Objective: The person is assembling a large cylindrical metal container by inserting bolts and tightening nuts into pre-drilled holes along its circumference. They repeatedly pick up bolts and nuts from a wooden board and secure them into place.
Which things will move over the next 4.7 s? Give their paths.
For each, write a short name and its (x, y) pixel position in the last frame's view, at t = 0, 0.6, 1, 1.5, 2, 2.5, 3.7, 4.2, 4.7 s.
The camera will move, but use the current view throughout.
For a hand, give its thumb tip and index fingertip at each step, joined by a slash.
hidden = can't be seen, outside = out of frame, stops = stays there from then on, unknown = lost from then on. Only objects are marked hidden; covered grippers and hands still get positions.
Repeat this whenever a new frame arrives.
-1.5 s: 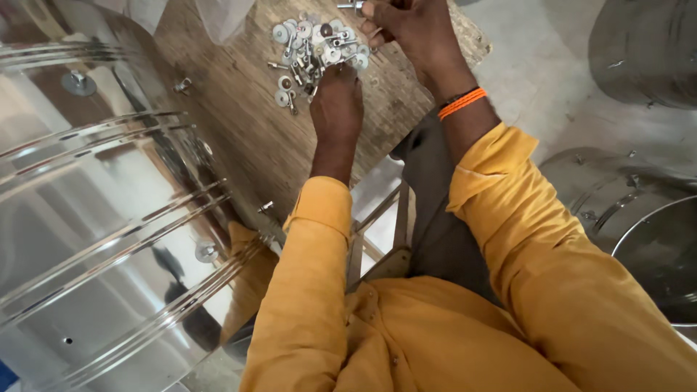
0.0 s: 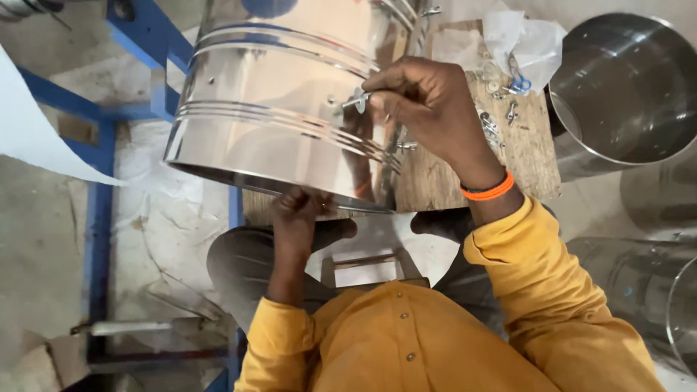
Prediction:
metal bolt fitting with washer: (357, 100) (321, 101) (323, 116) (327, 111) (335, 118) stops
left hand: (323, 193)/(325, 196) (304, 167)/(301, 153) (324, 158)/(321, 150) (330, 153)/(330, 141) (337, 153)/(328, 137) (330, 151)/(319, 134) (342, 163)/(336, 152) (340, 157)/(337, 147) (334, 163)/(331, 153)
right hand: (379, 95)/(371, 87) (336, 104)/(328, 84) (336, 118)/(327, 102) (343, 115)/(332, 96) (338, 123)/(354, 103) (340, 126)/(346, 100) (338, 127)/(346, 109) (344, 127)/(351, 113) (343, 124)/(349, 112)

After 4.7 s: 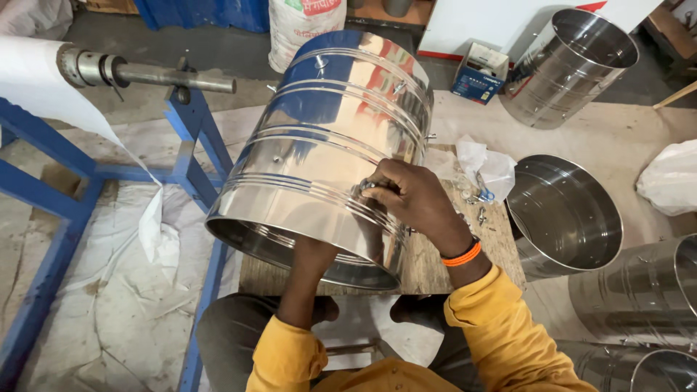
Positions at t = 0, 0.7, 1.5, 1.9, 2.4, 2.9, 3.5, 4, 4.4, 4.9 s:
left hand: (341, 223)/(338, 214) (340, 220)/(341, 212) (340, 213)/(341, 204) (353, 202)/(357, 198) (351, 192)/(363, 190) (346, 188)/(360, 184) (350, 187)/(364, 182) (359, 194)/(368, 184) (364, 187)/(369, 178) (353, 191)/(367, 183)
right hand: (369, 192)/(375, 184) (368, 192)/(375, 182) (367, 188)/(373, 180) (367, 176)/(381, 185) (371, 186)/(366, 175) (377, 186)/(371, 173) (361, 188)/(371, 175) (370, 196)/(367, 183) (363, 185)/(380, 185) (368, 195)/(385, 188)

